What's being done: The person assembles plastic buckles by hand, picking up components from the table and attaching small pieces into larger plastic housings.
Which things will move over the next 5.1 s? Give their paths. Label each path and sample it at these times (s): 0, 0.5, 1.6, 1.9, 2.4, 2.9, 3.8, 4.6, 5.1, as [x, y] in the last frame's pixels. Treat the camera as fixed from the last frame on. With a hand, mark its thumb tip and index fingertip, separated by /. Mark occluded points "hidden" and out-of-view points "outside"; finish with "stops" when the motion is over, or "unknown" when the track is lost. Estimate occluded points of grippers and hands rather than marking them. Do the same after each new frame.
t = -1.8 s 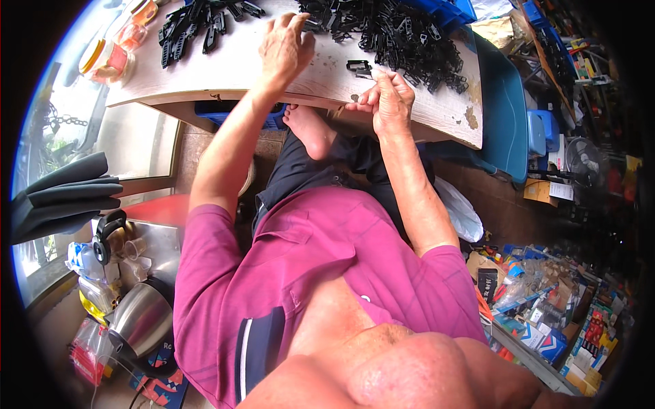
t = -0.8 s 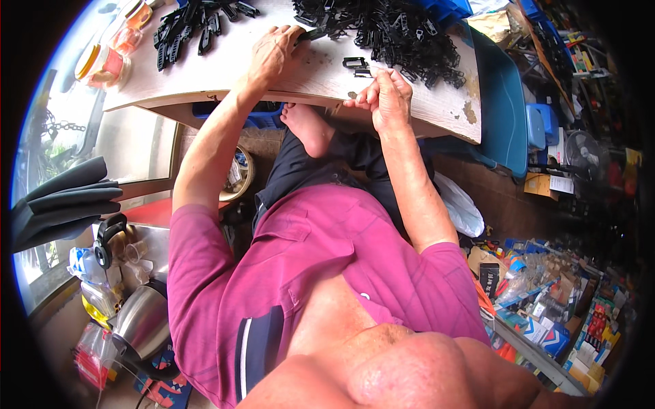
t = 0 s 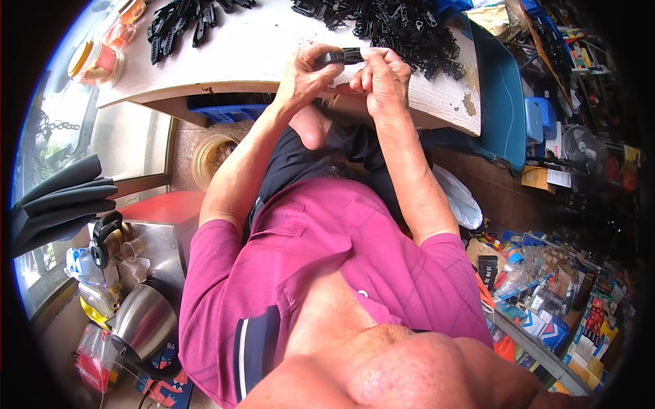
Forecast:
black plastic buckle housing: [331, 58] [336, 59] [316, 39] [331, 46] [334, 67] [359, 79] [354, 80] [389, 80] [447, 80]
small black plastic clip: hidden hidden [358, 43] [347, 53] [379, 48] [367, 64] [365, 66] hidden hidden
left hand: [339, 68]/[341, 55] [342, 61]/[342, 55] [322, 42]/[318, 36] [337, 49]/[332, 43] [336, 71]/[337, 60] [358, 85]/[361, 82] [348, 68]/[353, 77] [349, 36]/[341, 29] [326, 36]/[323, 30]
right hand: [365, 51]/[365, 57] [352, 56]/[355, 61] [352, 50]/[357, 47] [345, 58]/[343, 57] [384, 51]/[383, 48] [369, 71]/[369, 60] [366, 74]/[364, 65] [412, 78]/[404, 99] [468, 81]/[459, 105]

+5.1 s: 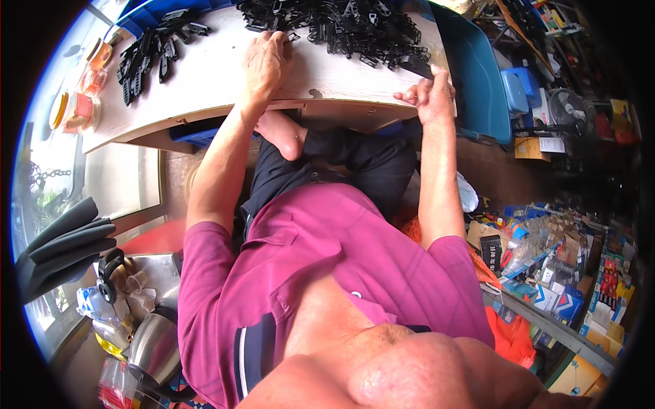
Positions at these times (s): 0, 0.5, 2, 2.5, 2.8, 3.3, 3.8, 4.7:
small black plastic clip: [292, 38] [331, 62] [330, 74] [324, 56] [319, 65] hidden hidden hidden
black plastic buckle housing: hidden hidden [195, 64] [285, 64] [304, 70] [309, 71] [265, 55] [271, 55]
left hand: [289, 45]/[286, 41] [320, 55]/[322, 62] [196, 66]/[187, 66] [292, 69]/[286, 57] [310, 77]/[311, 62] [307, 66]/[309, 64] [274, 56]/[268, 50] [278, 60]/[269, 50]
right hand: [438, 66]/[433, 92] [381, 55]/[376, 56] [342, 65]/[340, 70] [337, 49]/[334, 55] [328, 57]/[329, 61] [317, 62]/[322, 67] [306, 10]/outside [296, 9]/[302, 7]

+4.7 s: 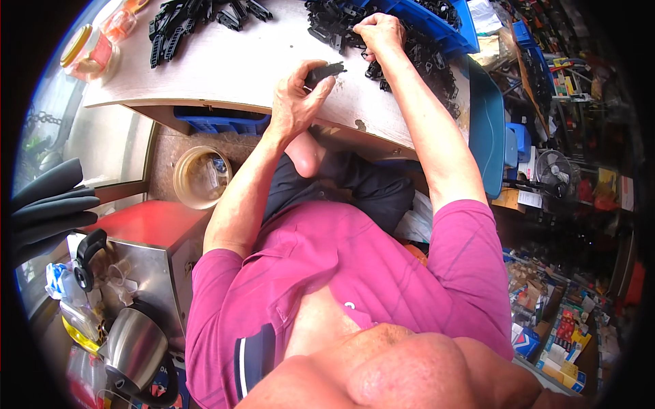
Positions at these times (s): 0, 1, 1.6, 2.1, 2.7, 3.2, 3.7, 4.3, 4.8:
black plastic buckle housing: [324, 72] [314, 62] [320, 78] [318, 114] [333, 128] [334, 131] [339, 135] [355, 146] [438, 136]
small black plastic clip: [353, 34] [360, 43] [337, 84] [347, 107] [349, 125] [348, 128] hidden hidden hidden
left hand: [331, 80]/[324, 65] [319, 67]/[314, 57] [324, 82]/[319, 73] [328, 121]/[322, 107] [336, 136]/[330, 123] [336, 139]/[331, 124] [342, 132]/[338, 133] [351, 139]/[352, 140] [383, 146]/[387, 131]
right hand: [354, 28]/[360, 28] [363, 32]/[364, 38] [336, 88]/[337, 89] [363, 103]/[359, 106] [360, 122]/[359, 125] [360, 125]/[359, 127] [359, 130]/[355, 136] [367, 141]/[362, 152] [453, 141]/[443, 160]

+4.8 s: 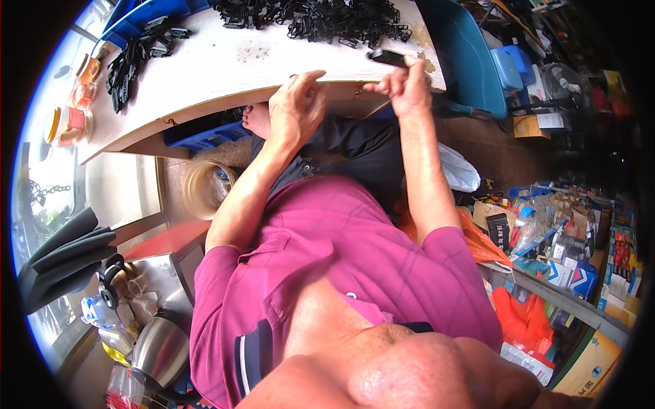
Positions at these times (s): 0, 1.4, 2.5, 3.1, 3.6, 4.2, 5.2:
small black plastic clip: hidden [335, 73] [336, 70] [323, 51] [315, 59] [312, 64] hidden
black plastic buckle housing: hidden hidden [225, 45] [271, 57] [302, 64] [301, 69] [238, 60]
left hand: [326, 89]/[323, 73] [322, 74]/[317, 53] [222, 53]/[220, 43] [276, 63]/[271, 53] [304, 74]/[305, 60] [307, 75]/[307, 62] [246, 62]/[239, 55]
right hand: [407, 58]/[405, 81] [343, 65]/[344, 71] [347, 61]/[349, 68] [335, 44]/[333, 49] [322, 49]/[325, 55] [319, 56]/[324, 62] [259, 28]/[268, 28]

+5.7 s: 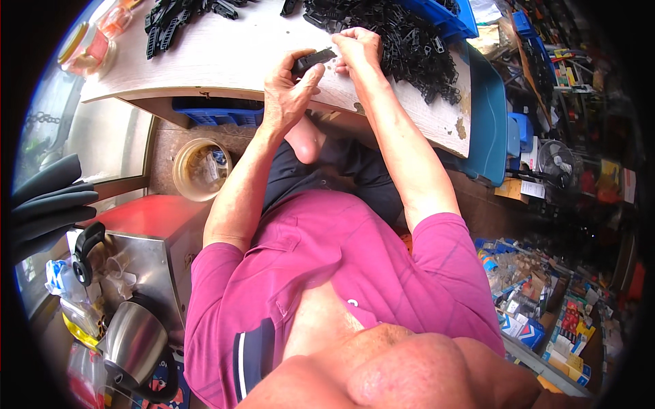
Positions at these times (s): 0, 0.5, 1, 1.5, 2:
black plastic buckle housing: [314, 60] [323, 52] [324, 51] [320, 54] [321, 56]
small black plastic clip: hidden hidden [340, 56] [332, 68] [345, 71]
right hand: [334, 37]/[338, 40] [334, 60]/[334, 64] [338, 61]/[331, 64] [342, 65]/[344, 64] [358, 62]/[356, 68]

